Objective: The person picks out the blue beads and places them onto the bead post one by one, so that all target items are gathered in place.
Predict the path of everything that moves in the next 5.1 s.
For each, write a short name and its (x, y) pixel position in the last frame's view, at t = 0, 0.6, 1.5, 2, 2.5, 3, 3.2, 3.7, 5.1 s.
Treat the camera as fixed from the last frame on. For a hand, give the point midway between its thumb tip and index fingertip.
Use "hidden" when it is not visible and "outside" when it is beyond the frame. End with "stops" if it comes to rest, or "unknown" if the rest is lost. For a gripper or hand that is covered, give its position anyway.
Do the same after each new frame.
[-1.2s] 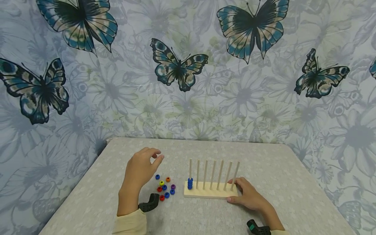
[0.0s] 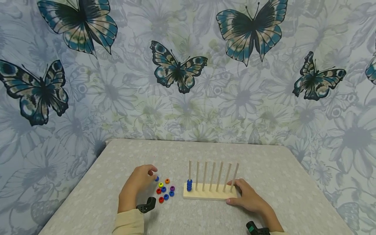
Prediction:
blue bead: (157, 179) (156, 177) (155, 175) (155, 168) (158, 157) (159, 152) (162, 151) (174, 152) (191, 159)
left hand: (153, 174) (153, 178) (152, 177) (152, 168) (154, 158) (156, 153) (159, 152) (171, 154) (187, 159)

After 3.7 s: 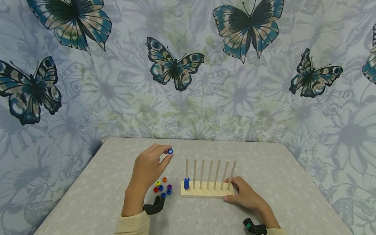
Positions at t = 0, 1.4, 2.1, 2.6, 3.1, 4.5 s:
blue bead: (170, 151) (188, 158) (187, 159) (187, 160) (187, 159) (187, 177)
left hand: (168, 152) (184, 158) (183, 160) (184, 161) (183, 161) (163, 158)

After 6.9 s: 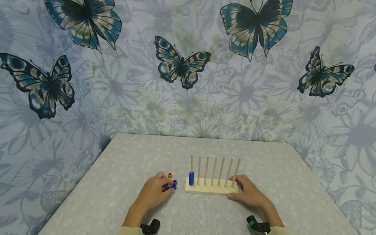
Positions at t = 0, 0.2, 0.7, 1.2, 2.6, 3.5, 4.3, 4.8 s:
blue bead: (175, 187) (174, 188) (175, 187) (177, 187) (179, 179) (176, 163) (186, 149) (188, 150)
left hand: (170, 187) (169, 188) (169, 189) (172, 188) (175, 180) (171, 165) (182, 152) (184, 152)

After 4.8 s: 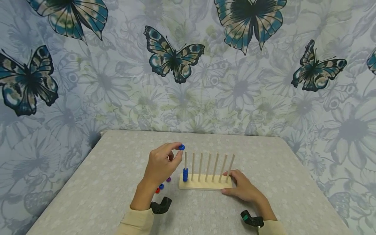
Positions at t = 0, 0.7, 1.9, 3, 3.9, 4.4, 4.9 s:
blue bead: (182, 148) (185, 150) (185, 152) (187, 161) (185, 168) stops
left hand: (178, 149) (181, 151) (181, 153) (182, 155) (178, 150) (168, 153) (155, 163)

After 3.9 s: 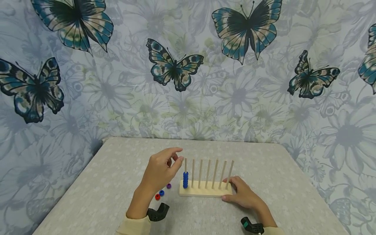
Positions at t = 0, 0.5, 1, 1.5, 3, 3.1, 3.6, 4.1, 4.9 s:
left hand: (178, 155) (168, 157) (156, 168) (151, 176) (158, 195) (158, 194) (158, 194) (158, 193) (158, 188)

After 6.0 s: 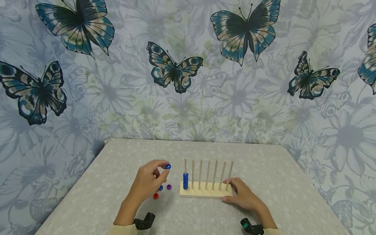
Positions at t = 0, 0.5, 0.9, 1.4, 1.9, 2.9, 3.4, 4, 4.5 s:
blue bead: (167, 166) (172, 159) (176, 155) (180, 154) (184, 157) (185, 159) (185, 160) (185, 172) (185, 172)
left hand: (165, 168) (170, 161) (173, 157) (177, 156) (180, 157) (182, 160) (182, 161) (181, 160) (176, 157)

